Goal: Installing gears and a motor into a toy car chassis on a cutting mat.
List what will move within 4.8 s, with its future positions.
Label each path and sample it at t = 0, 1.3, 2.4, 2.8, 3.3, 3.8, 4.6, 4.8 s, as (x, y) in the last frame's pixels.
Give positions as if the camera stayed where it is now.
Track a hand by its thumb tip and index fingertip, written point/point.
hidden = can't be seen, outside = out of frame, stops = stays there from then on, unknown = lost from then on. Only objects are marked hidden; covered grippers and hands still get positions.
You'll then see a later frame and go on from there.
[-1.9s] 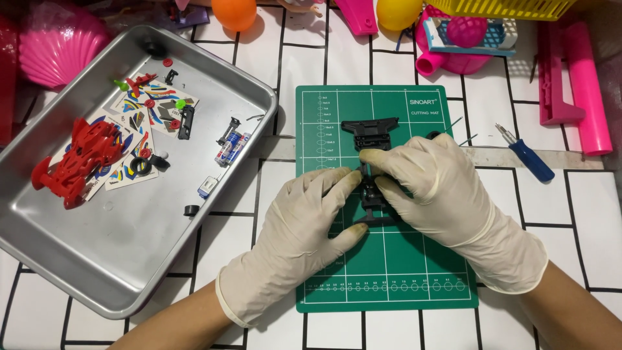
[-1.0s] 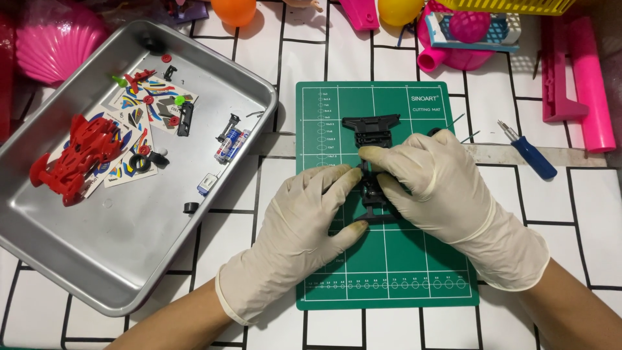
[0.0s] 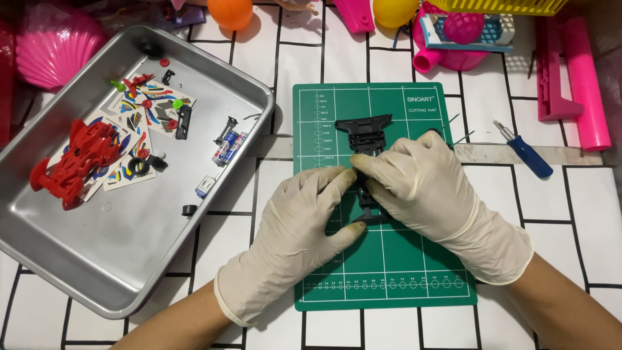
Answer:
right hand: (372, 162)/(357, 158) (370, 176)/(355, 161) (385, 168)/(355, 157) (386, 169)/(356, 159) (385, 169)/(356, 160) (388, 163)/(363, 155) (413, 172)/(370, 159) (414, 174)/(370, 161)

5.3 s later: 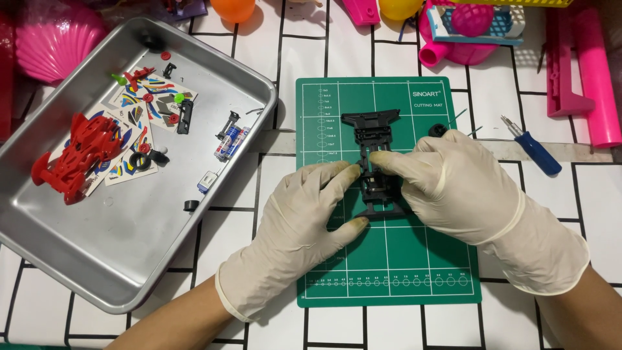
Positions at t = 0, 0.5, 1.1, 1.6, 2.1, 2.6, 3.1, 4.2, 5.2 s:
right hand: (420, 169)/(375, 159) (416, 168)/(375, 161) (417, 168)/(375, 159) (413, 170)/(368, 165) (420, 170)/(373, 153) (414, 172)/(371, 164) (413, 188)/(369, 178) (411, 183)/(360, 168) (422, 179)/(380, 177)

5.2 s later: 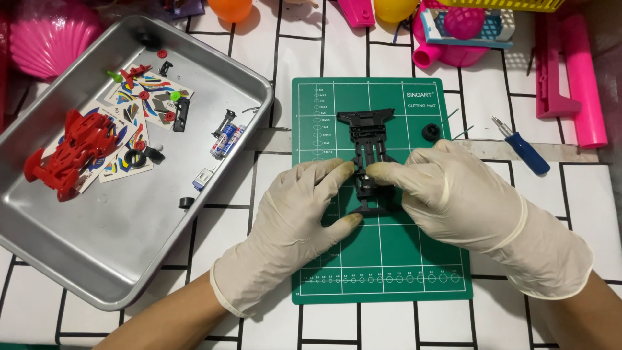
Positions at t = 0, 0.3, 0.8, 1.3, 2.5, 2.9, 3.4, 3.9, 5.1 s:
right hand: (415, 177)/(374, 175) (415, 185)/(378, 181) (399, 191)/(373, 184) (393, 191)/(368, 184) (385, 192)/(363, 181) (389, 189)/(367, 180) (390, 191)/(365, 179) (374, 202)/(363, 173) (378, 200)/(367, 175)

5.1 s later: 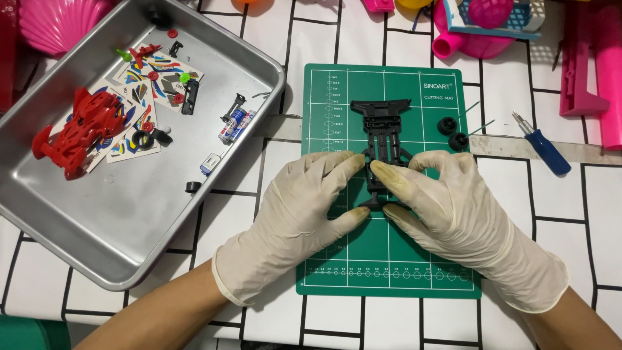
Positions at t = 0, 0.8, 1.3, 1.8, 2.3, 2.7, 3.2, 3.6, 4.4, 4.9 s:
right hand: (389, 194)/(379, 167) (423, 175)/(411, 159) (405, 183)/(391, 172) (397, 191)/(382, 173) (390, 196)/(379, 174) (389, 196)/(383, 175) (400, 194)/(390, 165) (388, 195)/(380, 172) (414, 176)/(405, 159) (396, 201)/(402, 159)

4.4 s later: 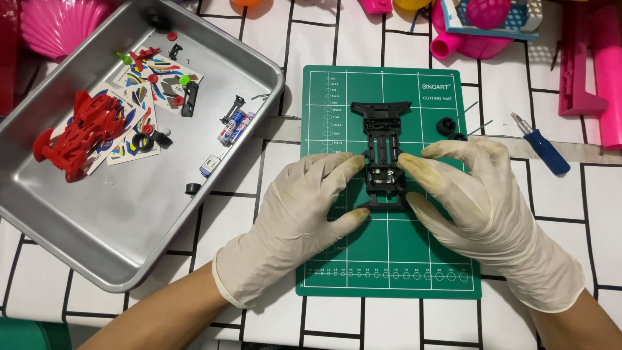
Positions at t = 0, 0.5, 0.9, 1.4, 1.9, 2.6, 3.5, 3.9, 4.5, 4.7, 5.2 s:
flat black plastic cover: (190, 99) (190, 99) (190, 99) (190, 99) (190, 99) (190, 99) (194, 100) (195, 111) stops
left hand: (366, 210)/(361, 158) (361, 209)/(362, 158) (364, 211)/(362, 157) (363, 201)/(357, 147) (212, 75)/(197, 27) (172, 110)/(194, 80) (193, 110)/(200, 85) (182, 109)/(191, 80) (155, 95)/(162, 69) (155, 92)/(164, 66) (231, 145)/(244, 95)
right hand: (412, 177)/(403, 160) (395, 202)/(400, 160) (395, 205)/(400, 158) (404, 193)/(402, 161) (407, 194)/(403, 168) (409, 195)/(401, 172) (416, 182)/(414, 159) (416, 183)/(412, 161) (416, 183)/(411, 161) (415, 183)/(409, 161) (413, 186)/(406, 164)

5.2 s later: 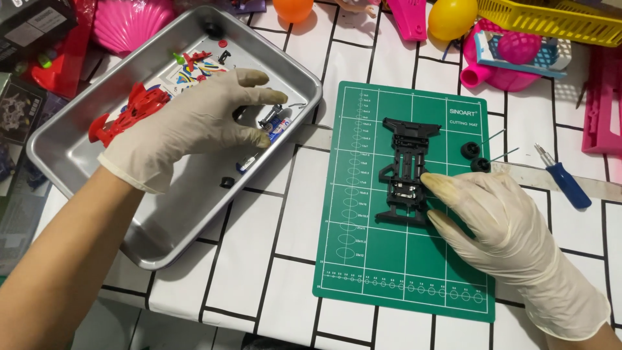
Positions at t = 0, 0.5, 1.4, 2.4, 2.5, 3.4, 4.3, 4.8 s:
thin metal rod: (297, 105) (297, 105) hidden hidden hidden (427, 187) (432, 193) (432, 197)
left hand: (265, 146)/(282, 101) (215, 71)/(235, 45) (259, 95)/(281, 112) (355, 122)/(367, 107) (383, 154)/(399, 139) (422, 191)/(431, 181) (423, 200)/(427, 188) (423, 204)/(432, 190)
right hand: (434, 201)/(430, 180) (435, 204)/(430, 182) (434, 207)/(427, 189) (443, 207)/(444, 181) (442, 207)/(446, 180) (425, 193)/(434, 176) (430, 206)/(446, 183) (428, 204)/(442, 189)

